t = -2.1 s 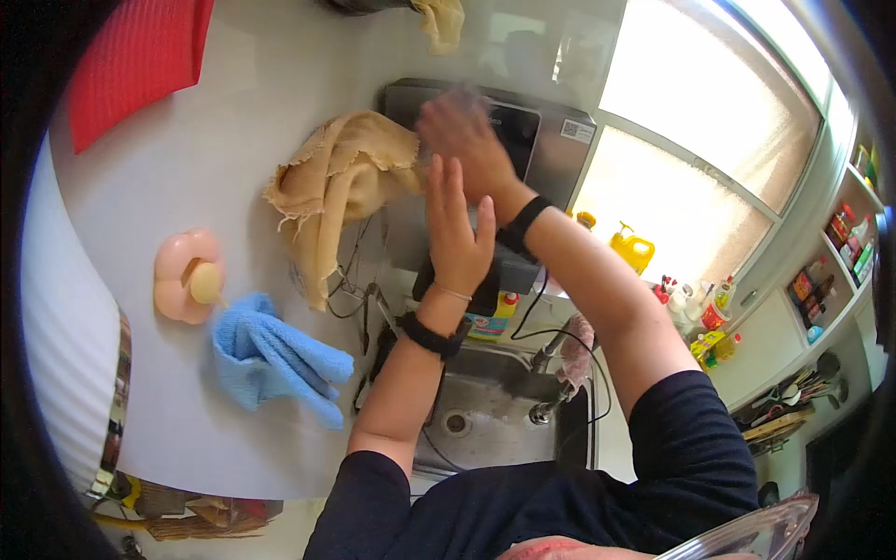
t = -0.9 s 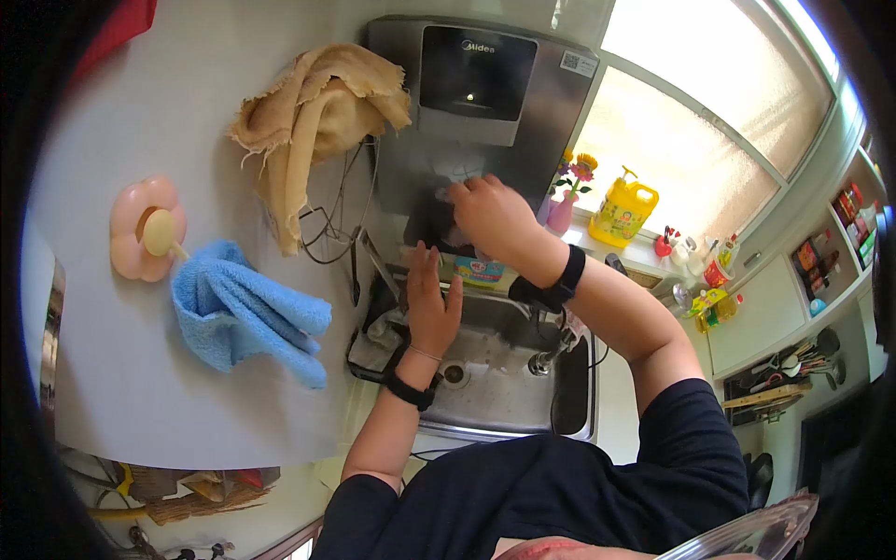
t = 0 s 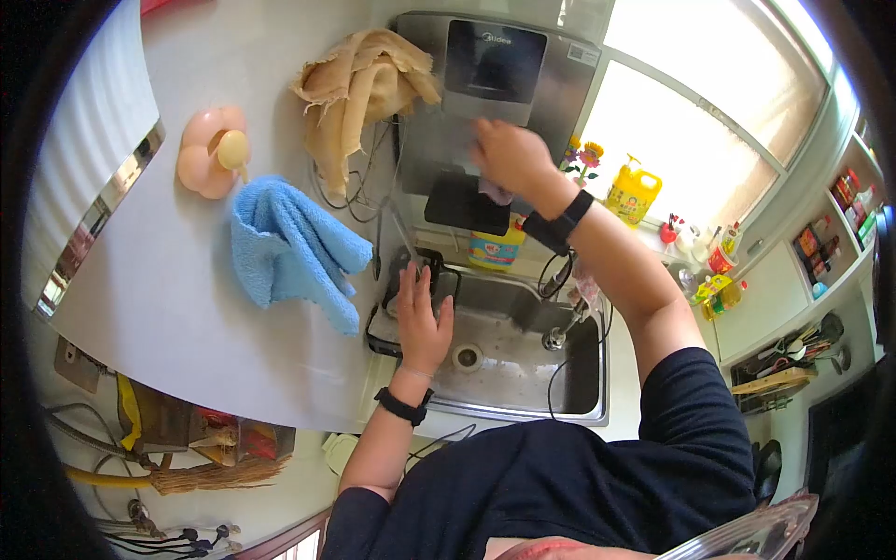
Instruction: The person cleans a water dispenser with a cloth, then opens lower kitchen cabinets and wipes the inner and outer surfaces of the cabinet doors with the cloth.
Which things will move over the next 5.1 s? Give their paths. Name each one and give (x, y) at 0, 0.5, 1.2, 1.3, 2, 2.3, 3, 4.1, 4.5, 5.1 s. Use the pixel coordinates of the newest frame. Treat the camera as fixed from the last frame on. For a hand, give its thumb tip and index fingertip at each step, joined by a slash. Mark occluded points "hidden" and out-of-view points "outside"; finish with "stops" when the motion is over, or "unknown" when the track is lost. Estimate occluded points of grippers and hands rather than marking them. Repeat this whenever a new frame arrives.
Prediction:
purple-grey cleaning cloth: (486, 171) (432, 189) (576, 126) (597, 84) (498, 174) (456, 126) (518, 162) (594, 416) (607, 525) (549, 469)
cream cabinet door with black top edge: hidden hidden hidden hidden hidden hidden hidden (442, 473) (442, 473) (457, 445)
left hand: (450, 300)/(427, 267) (452, 299)/(438, 274) (452, 223)/(454, 227) (448, 220)/(450, 225) (451, 225)/(452, 224) (448, 225)/(449, 221) (446, 296)/(448, 277) (362, 516)/(366, 501) (398, 526)/(401, 522) (468, 440)/(492, 434)
right hand: (477, 147)/(485, 134) (418, 205)/(416, 194) (601, 118)/(599, 121) (622, 72)/(627, 66) (479, 193)/(465, 182) (425, 137)/(405, 124) (490, 188)/(484, 178) (609, 504)/(604, 478) (649, 506)/(647, 493) (558, 472)/(560, 464)

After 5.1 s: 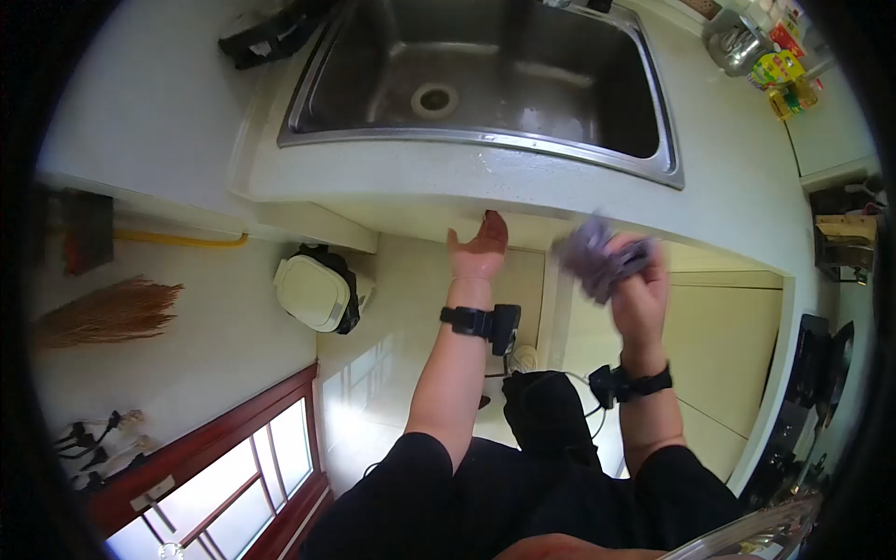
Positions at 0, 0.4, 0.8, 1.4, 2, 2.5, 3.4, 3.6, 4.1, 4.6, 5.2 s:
purple-grey cleaning cloth: (599, 258) (473, 170) (361, 242) (274, 244) (351, 367) (265, 240) (303, 327) (327, 366) (353, 404) (422, 334) (468, 274)
cream cabinet door with black top edge: (413, 224) (403, 246) (368, 314) (338, 344) (319, 319) (328, 349) (336, 330) (349, 346) (346, 332) (364, 323) (429, 248)
left hand: (447, 226)/(489, 214) (441, 241)/(474, 236) (397, 337)/(420, 334) (352, 369)/(370, 364) (364, 359)/(382, 352) (348, 364)/(371, 361) (380, 351)/(355, 340) (380, 352)/(355, 343) (381, 352)/(355, 343) (408, 344)/(380, 326) (444, 251)/(449, 233)
right hand: (619, 265)/(624, 244) (463, 204)/(474, 167) (368, 222)/(339, 230) (277, 230)/(264, 232) (364, 353)/(345, 371) (272, 237)/(271, 226) (328, 318)/(301, 328) (353, 357)/(327, 369) (360, 400)/(349, 403) (443, 329)/(423, 305) (463, 275)/(476, 261)

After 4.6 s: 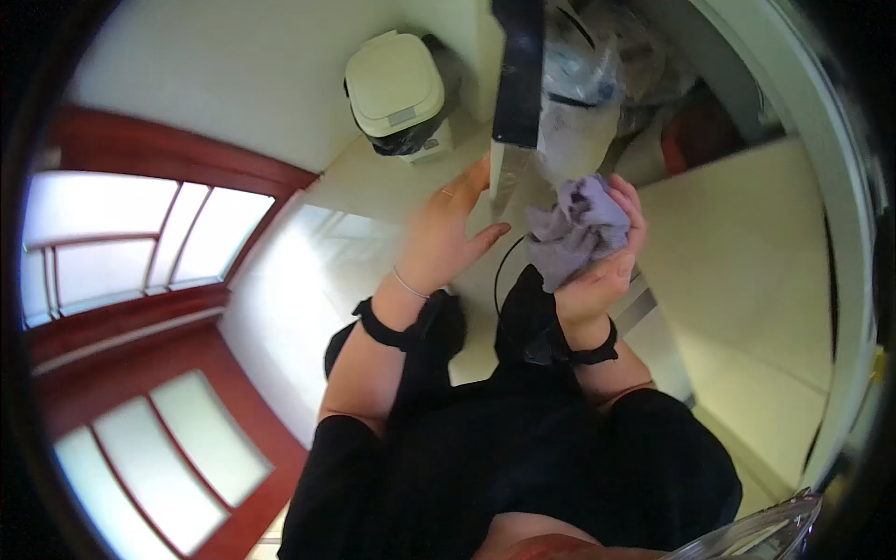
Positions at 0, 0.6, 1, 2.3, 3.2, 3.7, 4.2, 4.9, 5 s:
purple-grey cleaning cloth: (577, 228) (752, 215) (701, 247) (708, 239) (707, 237) (584, 228) (556, 230) (641, 208) (695, 207)
cream cabinet door with black top edge: (515, 112) (654, 87) (634, 93) (628, 159) (610, 163) (561, 120) (559, 109) (673, 157) (708, 101)
left hand: (498, 227)/(492, 162) (771, 152)/(787, 143) (788, 145)/(761, 130) (785, 153)/(743, 132) (774, 172)/(738, 130) (832, 202)/(802, 133) (802, 137)/(767, 83) (808, 181)/(837, 165) (761, 158)/(790, 116)
right hand: (636, 251)/(618, 190) (742, 208)/(771, 211) (696, 247)/(714, 249) (712, 188)/(735, 201) (731, 204)/(743, 219) (582, 231)/(583, 228) (562, 239)/(560, 237) (660, 212)/(658, 201) (704, 215)/(711, 204)

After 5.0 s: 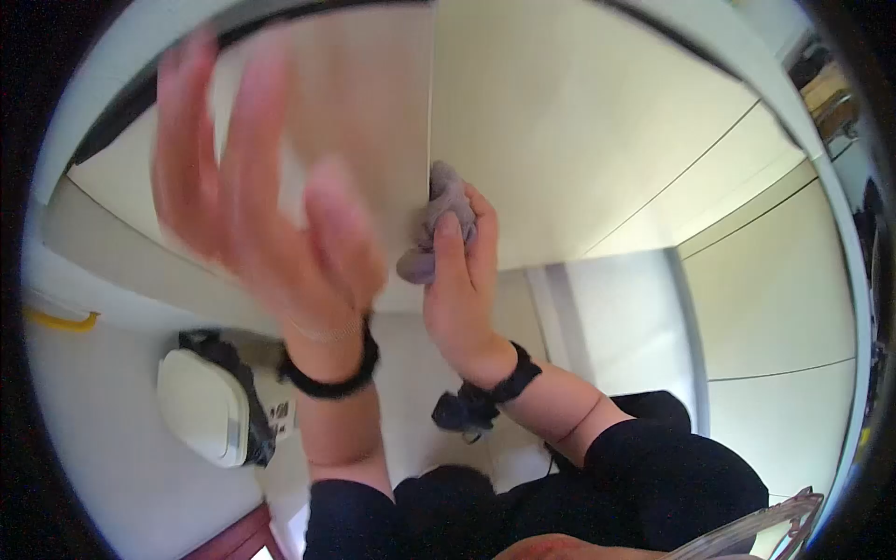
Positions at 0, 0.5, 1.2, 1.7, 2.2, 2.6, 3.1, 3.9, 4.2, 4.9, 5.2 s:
purple-grey cleaning cloth: (440, 217) (610, 68) (622, 89) (659, 78) (746, 158) (838, 206) (779, 114) (774, 109) (797, 150) (833, 337) (849, 392)
cream cabinet door with black top edge: (322, 140) (286, 156) stops
cream cabinet door with black top edge: (560, 126) (560, 126) (560, 126) (560, 126) (555, 169) (655, 243) (704, 288) (713, 288) (703, 280) (707, 265) (706, 266)
left hand: (323, 149)/(280, 47) (407, 222)/(385, 178) (413, 225)/(379, 181) (419, 218)/(387, 172) (456, 219)/(409, 165) (578, 343)/(568, 304) (627, 405)/(637, 373) (620, 400)/(633, 371) stops
right hand: (451, 213)/(448, 189) (623, 74)/(631, 15) (625, 75)/(649, 17) (705, 61)/(665, 20) (784, 136)/(745, 82) (860, 203)/(842, 164) (779, 118)/(779, 110) (777, 110)/(771, 108) (805, 153)/(801, 157) (832, 361)/(849, 309) unknown

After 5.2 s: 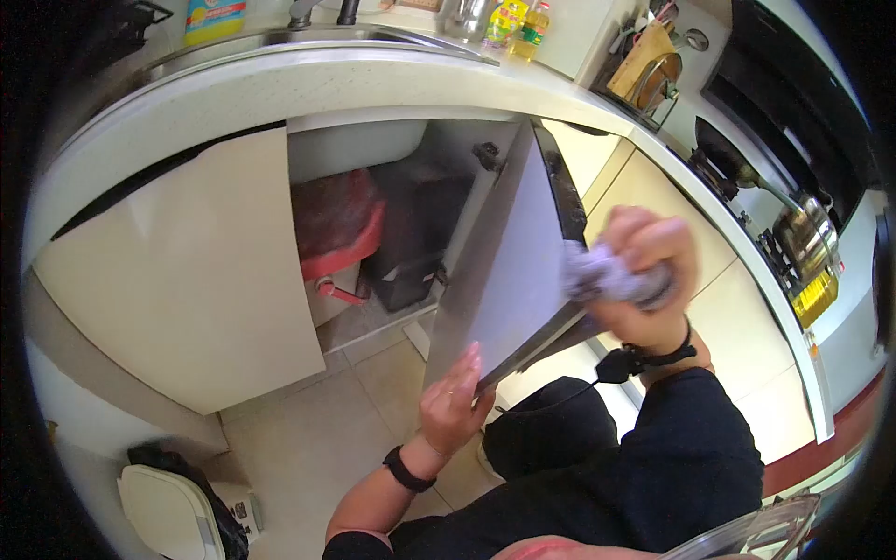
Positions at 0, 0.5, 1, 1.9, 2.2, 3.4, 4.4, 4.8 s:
purple-grey cleaning cloth: (609, 277) (554, 102) (555, 115) (609, 270) (641, 283) (701, 282) (631, 336) (693, 279)
cream cabinet door with black top edge: (507, 266) (509, 263) (517, 275) (522, 281) (549, 287) (590, 303) (560, 258) (561, 275)
left hand: (488, 382)/(478, 359) (484, 382)/(469, 356) (491, 383)/(477, 358) (508, 388)/(497, 363) (551, 397)/(544, 370) (474, 366)/(496, 373) (490, 362)/(505, 364) (490, 362)/(506, 365)
right hand: (589, 314)/(628, 267) (571, 95)/(586, 93) (553, 120)/(556, 113) (632, 301)/(629, 271) (661, 266)/(660, 257) (723, 265)/(723, 263) (616, 357)/(615, 353) (692, 301)/(691, 297)

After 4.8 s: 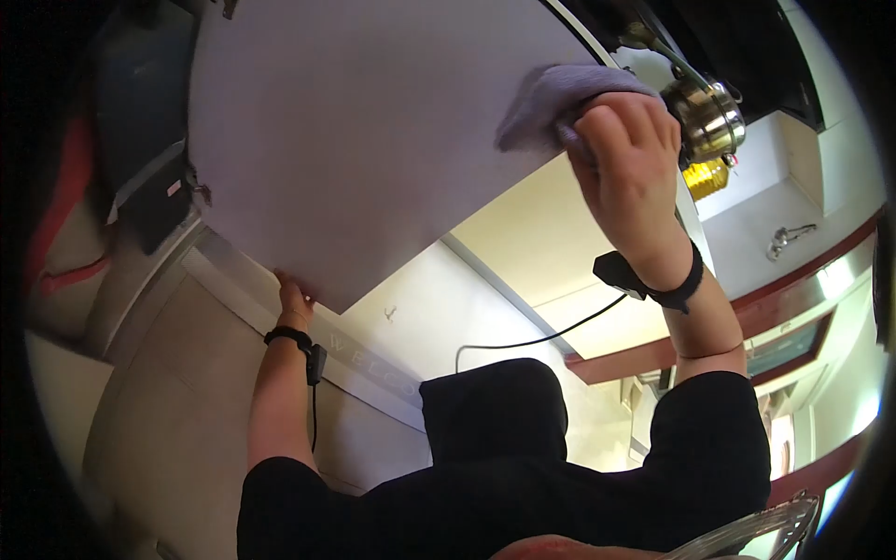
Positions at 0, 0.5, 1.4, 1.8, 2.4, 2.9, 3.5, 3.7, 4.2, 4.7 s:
purple-grey cleaning cloth: (574, 101) (455, 92) outside (304, 38) (210, 102) (318, 221) (356, 236) (325, 287) (475, 64) (381, 198)
cream cabinet door with black top edge: (357, 133) (369, 137) (380, 135) (368, 143) (385, 116) (376, 130) (399, 174) (403, 182) (411, 170) (396, 147)
left hand: (276, 268)/(300, 266) (278, 269)/(299, 267) (279, 269)/(300, 266) (269, 268)/(298, 270) (254, 275)/(295, 280) (265, 268)/(302, 275) stops
right hand: (571, 144)/(572, 133) (470, 122)/(456, 101) (342, 17)/(341, 1) (338, 58)/(310, 43) (211, 141)/(202, 114) (334, 248)/(315, 228) (364, 263)/(342, 242) (332, 309)/(316, 295) (468, 120)/(460, 62) (399, 234)/(375, 205)

